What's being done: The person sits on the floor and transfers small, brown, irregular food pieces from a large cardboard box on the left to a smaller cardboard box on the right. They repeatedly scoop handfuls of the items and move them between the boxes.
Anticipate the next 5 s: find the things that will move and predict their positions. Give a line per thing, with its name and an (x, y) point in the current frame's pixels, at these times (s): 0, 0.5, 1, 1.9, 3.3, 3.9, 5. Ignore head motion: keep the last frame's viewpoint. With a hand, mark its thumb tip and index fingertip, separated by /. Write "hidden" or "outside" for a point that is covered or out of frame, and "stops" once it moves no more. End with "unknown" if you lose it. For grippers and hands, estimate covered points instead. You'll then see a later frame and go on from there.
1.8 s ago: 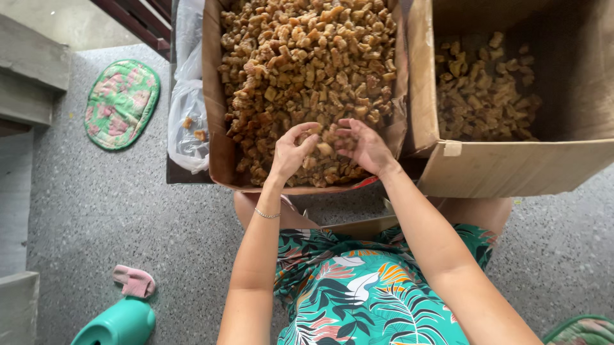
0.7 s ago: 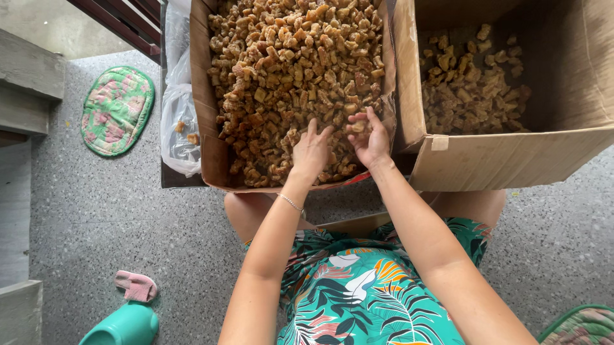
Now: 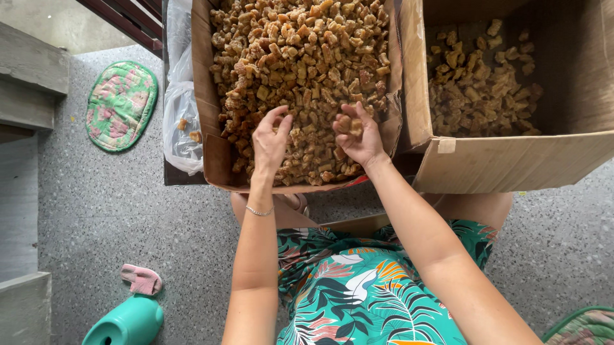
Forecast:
handful of brown food pieces: (351, 126) (353, 137) (338, 135) hidden hidden hidden hidden
handful of brown food pieces: hidden hidden hidden (307, 126) (323, 137) (338, 134) (321, 138)
left hand: (290, 118)/(284, 104) (303, 133)/(297, 114) (328, 125)/(324, 105) (311, 135)/(303, 118) (318, 141)/(317, 129) (334, 137)/(332, 128) (308, 121)/(310, 124)
right hand: (362, 102)/(346, 110) (353, 109)/(348, 119) (354, 103)/(327, 112) (381, 98)/(379, 92) (352, 122)/(337, 123) (356, 111)/(333, 121) (327, 137)/(323, 123)

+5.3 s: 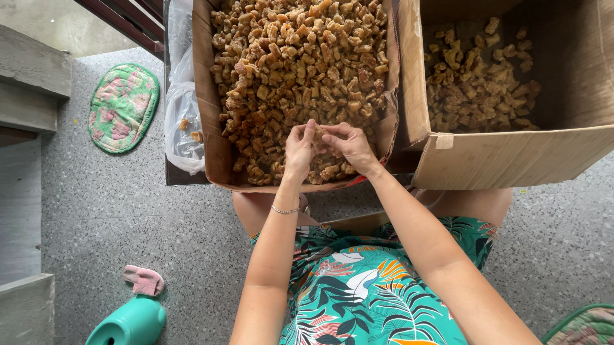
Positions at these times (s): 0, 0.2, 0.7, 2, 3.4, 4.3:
handful of brown food pieces: (321, 137) (326, 128) (329, 129) (329, 141) (356, 130) hidden
left hand: (309, 122)/(314, 127) (309, 123)/(318, 125) (317, 122)/(324, 124) (323, 125)/(323, 125) (297, 126)/(294, 116) (316, 140)/(321, 120)
right hand: (326, 137)/(321, 129) (341, 121)/(334, 123) (342, 121)/(332, 125) (333, 128)/(326, 131) (361, 98)/(350, 104) (341, 110)/(324, 120)

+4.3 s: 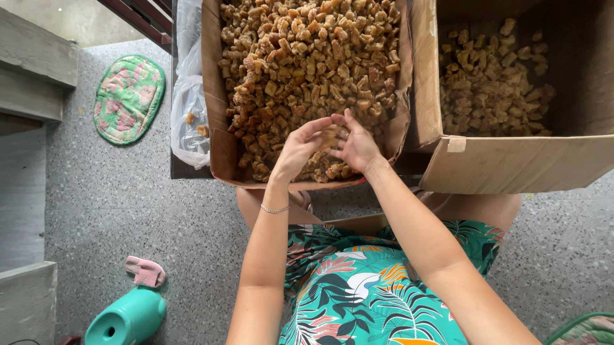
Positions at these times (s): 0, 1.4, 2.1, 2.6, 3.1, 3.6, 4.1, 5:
handful of brown food pieces: (329, 139) (341, 130) (349, 128) (338, 134) (338, 141) (354, 131) (346, 133) (342, 131)
left hand: (324, 138)/(330, 119) (330, 116)/(333, 109) (347, 123)/(347, 114) (333, 117)/(332, 116) (333, 119)/(329, 122) (345, 121)/(350, 115) (321, 124)/(320, 103) (326, 113)/(327, 108)
right hand: (350, 110)/(333, 118) (367, 104)/(340, 106) (367, 107)/(335, 110) (347, 116)/(335, 120) (339, 119)/(331, 123) (366, 109)/(346, 112) (359, 112)/(345, 116) (352, 113)/(336, 119)

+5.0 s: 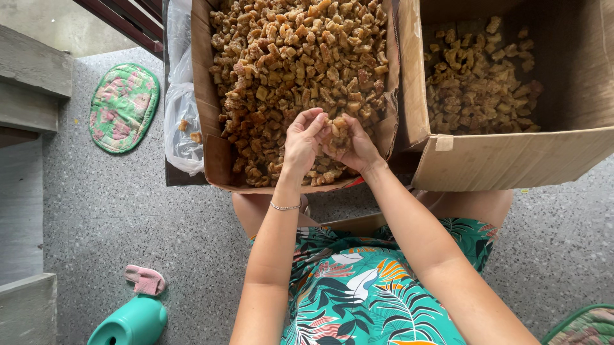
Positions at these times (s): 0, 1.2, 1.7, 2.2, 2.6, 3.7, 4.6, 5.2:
handful of brown food pieces: (337, 132) (512, 61) hidden hidden hidden hidden hidden hidden
left hand: (320, 115)/(322, 110) (310, 149)/(303, 132) (293, 116)/(289, 106) (314, 131)/(320, 118) (323, 132)/(322, 123) (341, 134)/(334, 109) (298, 84)/(285, 68) (310, 152)/(296, 108)
right hand: (346, 114)/(330, 121) (556, 21)/(540, 22) (359, 89)/(356, 87) (329, 132)/(322, 124) (332, 131)/(333, 121) (364, 108)/(366, 101) (348, 90)/(336, 77) (342, 125)/(327, 112)

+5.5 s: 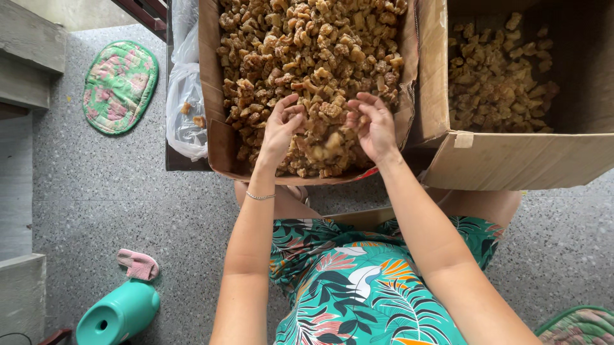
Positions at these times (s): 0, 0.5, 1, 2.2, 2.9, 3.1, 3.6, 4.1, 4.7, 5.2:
handful of brown food pieces: hidden (333, 118) (374, 113) (367, 119) (358, 122) (355, 126) (357, 121) stops
left hand: (300, 113)/(297, 94) (322, 107)/(321, 98) (325, 120)/(334, 104) (333, 138)/(324, 118) (359, 104)/(356, 98) (347, 96)/(352, 93) (315, 99)/(327, 72) (313, 124)/(305, 109) (357, 96)/(358, 95) (341, 92)/(345, 75)
right hand: (364, 104)/(360, 95) (343, 124)/(336, 111) (386, 107)/(375, 106) (384, 100)/(370, 95) (383, 96)/(350, 93) (382, 94)/(350, 93) (382, 95)/(355, 93) (392, 96)/(366, 94) (388, 94)/(358, 91) (380, 96)/(356, 94)

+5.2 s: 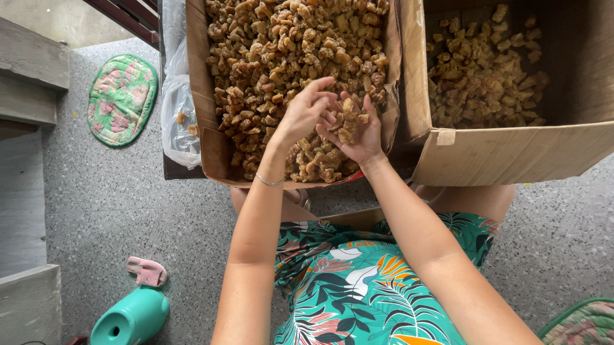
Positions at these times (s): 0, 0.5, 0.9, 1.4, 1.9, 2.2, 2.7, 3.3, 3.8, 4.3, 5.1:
handful of brown food pieces: (348, 121) (349, 119) (496, 55) hidden hidden hidden hidden hidden hidden hidden hidden
handful of brown food pieces: hidden hidden hidden hidden (315, 111) (328, 112) (335, 118) (343, 116) (346, 119) stops
left hand: (328, 95)/(333, 78) (301, 103)/(305, 87) (326, 139)/(312, 115) (328, 144)/(320, 114) (324, 116)/(319, 109) (319, 103)/(324, 109) (319, 110)/(329, 112) (313, 104)/(328, 100) (322, 102)/(318, 79) (315, 95)/(317, 94) (318, 104)/(316, 90)
right hand: (368, 96)/(344, 95) (361, 99)/(347, 100) (501, 35)/(510, 25) (377, 85)/(374, 77) (352, 107)/(337, 105) (349, 105)/(330, 107) (347, 109)/(337, 116) (369, 97)/(342, 97) (369, 98)/(345, 100) (367, 97)/(346, 100) (359, 101)/(347, 108)

